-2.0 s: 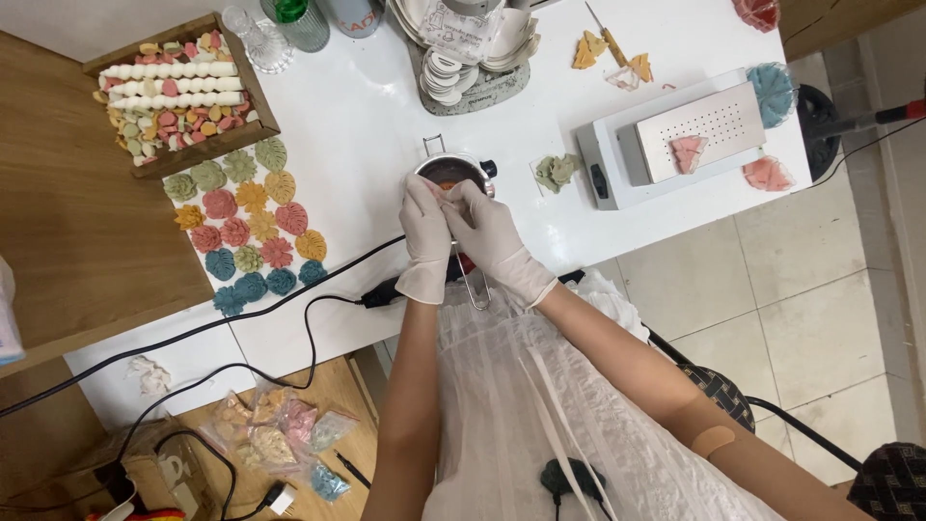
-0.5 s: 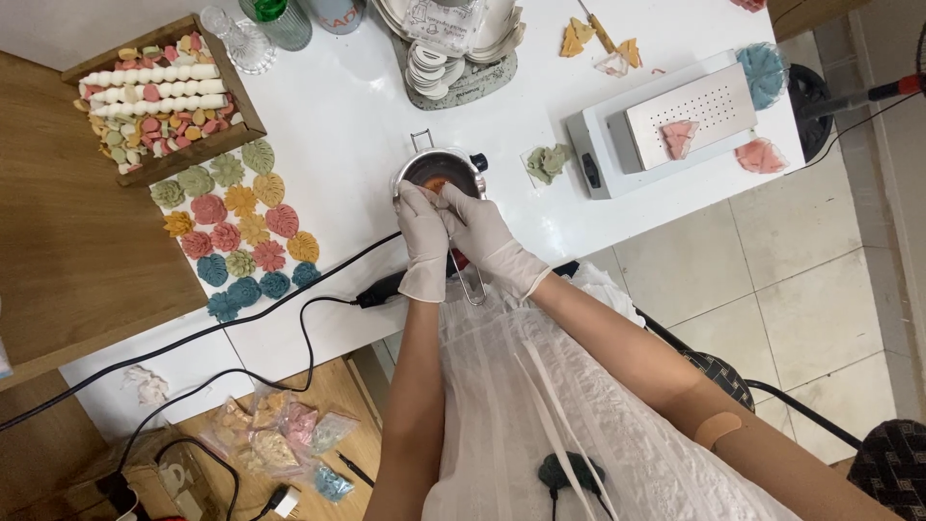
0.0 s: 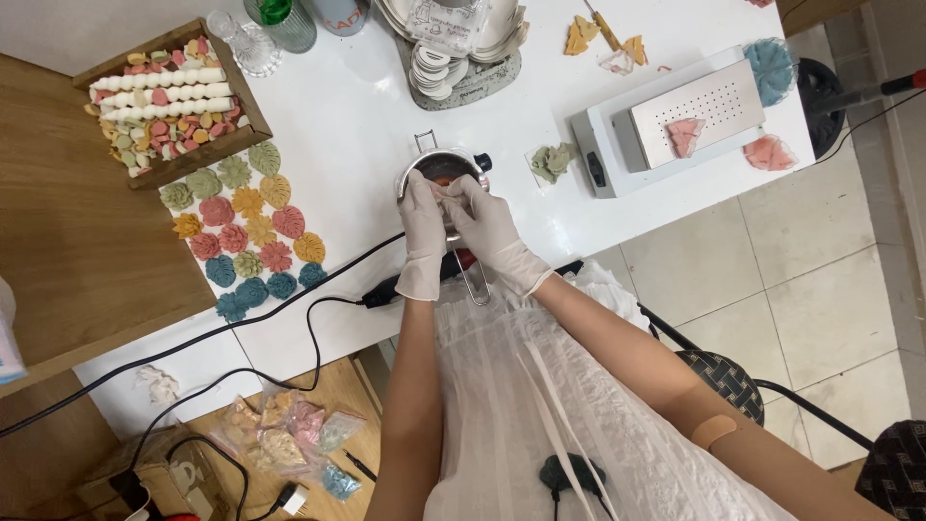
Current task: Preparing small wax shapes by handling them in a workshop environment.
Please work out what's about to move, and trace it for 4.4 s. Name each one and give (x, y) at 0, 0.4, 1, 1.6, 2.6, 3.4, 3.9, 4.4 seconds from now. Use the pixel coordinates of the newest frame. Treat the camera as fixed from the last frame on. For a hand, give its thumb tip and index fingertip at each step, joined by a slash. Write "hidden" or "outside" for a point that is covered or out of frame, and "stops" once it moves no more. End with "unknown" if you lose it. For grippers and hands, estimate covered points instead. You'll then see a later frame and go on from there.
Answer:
small green and pink wax piece: (440, 192) (441, 192) (441, 192) (421, 195) (450, 202) (446, 196) (429, 204) (423, 198)
left hand: (415, 175)/(439, 192) (419, 177)/(439, 192) (423, 181)/(435, 192) (396, 171)/(424, 191) (444, 204)/(435, 207) (443, 182)/(435, 196) (407, 182)/(426, 199) (387, 178)/(423, 197)
right hand: (447, 204)/(450, 198) (448, 201)/(453, 196) (449, 204)/(456, 200) (452, 193)/(451, 190) (458, 205)/(464, 198) (469, 196)/(474, 187) (460, 194)/(466, 188) (437, 202)/(440, 195)

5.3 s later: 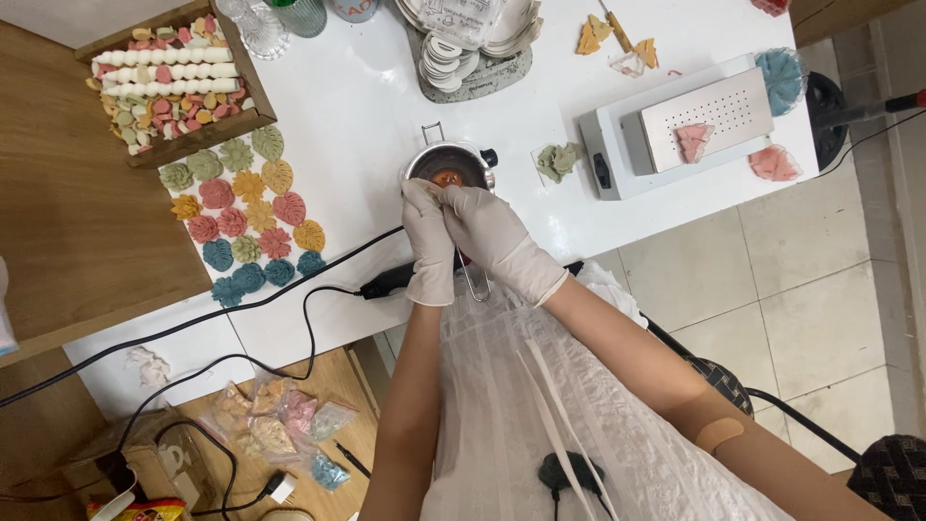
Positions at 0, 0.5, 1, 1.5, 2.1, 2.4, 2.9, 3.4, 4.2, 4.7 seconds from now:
left hand: (406, 183)/(437, 193) (421, 182)/(431, 191) (420, 181)/(436, 196) (397, 175)/(429, 195) (400, 176)/(439, 194) (400, 174)/(435, 189) (422, 169)/(446, 191) (421, 167)/(450, 191) stops
right hand: (445, 208)/(444, 201) (449, 203)/(450, 197) (447, 200)/(446, 198) (457, 195)/(454, 192) (446, 190)/(441, 183) (441, 190)/(442, 188) (452, 185)/(454, 183) (452, 189)/(460, 192) (450, 199)/(452, 192) (451, 205)/(451, 194)

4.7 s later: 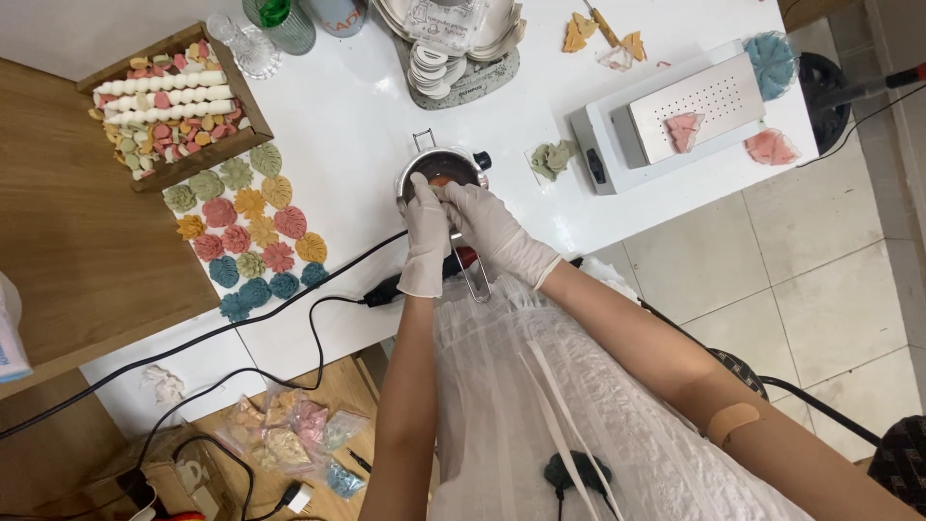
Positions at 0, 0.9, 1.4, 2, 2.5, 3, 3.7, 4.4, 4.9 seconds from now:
small green and pink wax piece: (440, 194) (439, 205) (439, 211) (442, 213) (439, 206) (435, 206) (439, 208) (433, 202) (435, 201)
left hand: (415, 171)/(450, 191) (424, 176)/(438, 199) (426, 187)/(452, 194) (430, 195)/(441, 198) (428, 192)/(436, 180) (411, 180)/(437, 191) (412, 175)/(442, 204) (389, 180)/(433, 204) (393, 187)/(434, 204)
right hand: (444, 206)/(443, 195) (450, 197)/(446, 191) (453, 204)/(448, 195) (458, 203)/(457, 197) (462, 202)/(464, 194) (450, 199)/(451, 197) (446, 202)/(452, 210) (443, 205)/(454, 213) (442, 210)/(448, 210)

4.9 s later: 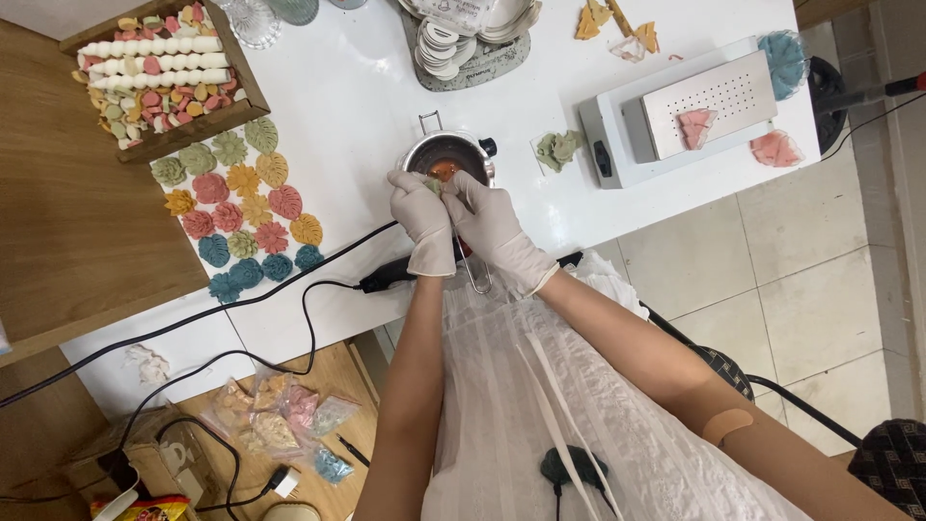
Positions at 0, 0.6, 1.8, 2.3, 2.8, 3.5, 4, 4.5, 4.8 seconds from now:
left hand: (392, 170)/(435, 188) (398, 157)/(432, 184) (409, 157)/(435, 176) (399, 161)/(428, 172) (414, 165)/(429, 177) (409, 163)/(432, 177) (401, 163)/(429, 174) (403, 163)/(430, 176) (413, 164)/(436, 178)
right hand: (444, 195)/(450, 195) (451, 188)/(450, 184) (446, 186)/(446, 174) (443, 184)/(445, 173) (443, 189)/(446, 181) (440, 193)/(443, 188) (435, 187)/(435, 165) (444, 194)/(425, 175) (439, 197)/(437, 184)

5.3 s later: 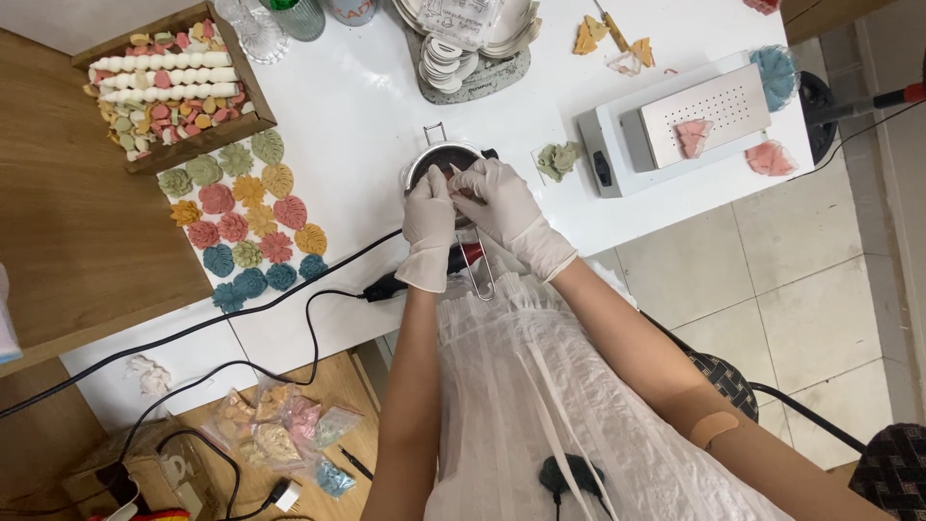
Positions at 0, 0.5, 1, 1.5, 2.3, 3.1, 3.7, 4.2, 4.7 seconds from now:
small green and pink wax piece: (450, 185) (450, 188) (451, 189) (453, 206) hidden (428, 185) (434, 181) (438, 178) (430, 160)
left hand: (436, 168)/(446, 185) (435, 165)/(450, 190) (436, 166)/(449, 188) (437, 170)/(455, 198) (450, 164)/(449, 182) (444, 160)/(450, 181) (433, 156)/(437, 178) (418, 156)/(432, 172) (408, 135)/(434, 158)
right hand: (454, 200)/(457, 191) (459, 185)/(458, 183) (452, 199)/(452, 185) (457, 195)/(463, 190) (458, 192)/(457, 198) (456, 207)/(453, 197) (549, 143)/(560, 142) (546, 131)/(550, 123) (543, 115)/(535, 106)

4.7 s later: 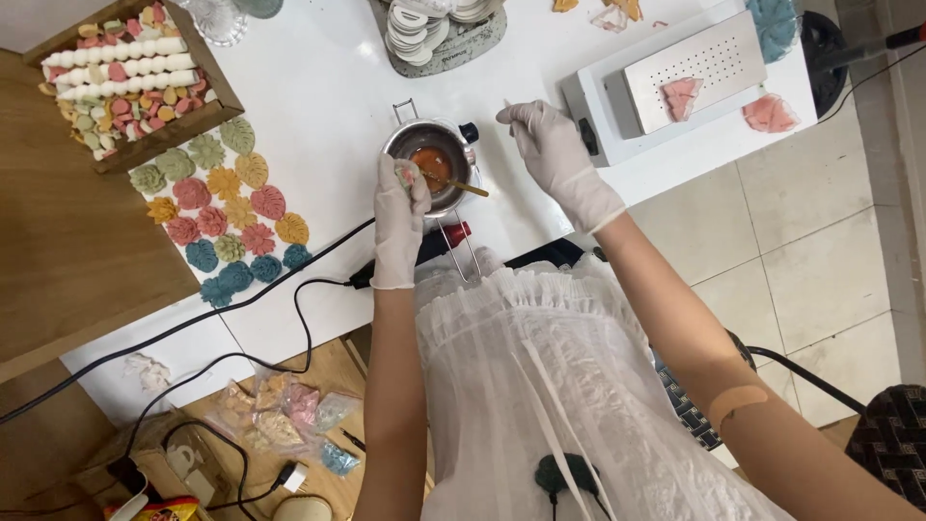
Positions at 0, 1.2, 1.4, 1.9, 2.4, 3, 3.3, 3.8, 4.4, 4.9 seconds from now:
small green and pink wax piece: (407, 177) (418, 176) (418, 176) (418, 177) (412, 184) (409, 172) (411, 170) (412, 170) (418, 168) (424, 169)
left hand: (383, 153)/(411, 174) (401, 165)/(411, 163) (403, 166)/(416, 169) (392, 154)/(417, 174) (391, 164)/(415, 178) (391, 158)/(409, 174) (383, 156)/(416, 169) (382, 154)/(415, 173) (390, 152)/(417, 168) (397, 150)/(422, 169)
right hand: (516, 126)/(506, 117) (424, 186)/(426, 180) (422, 188)/(428, 183) (433, 176)/(432, 166) (445, 178)/(441, 167) (420, 179)/(420, 165) (426, 178)/(424, 166) (428, 174)/(428, 165) (426, 174)/(429, 168) (429, 177)/(434, 171)

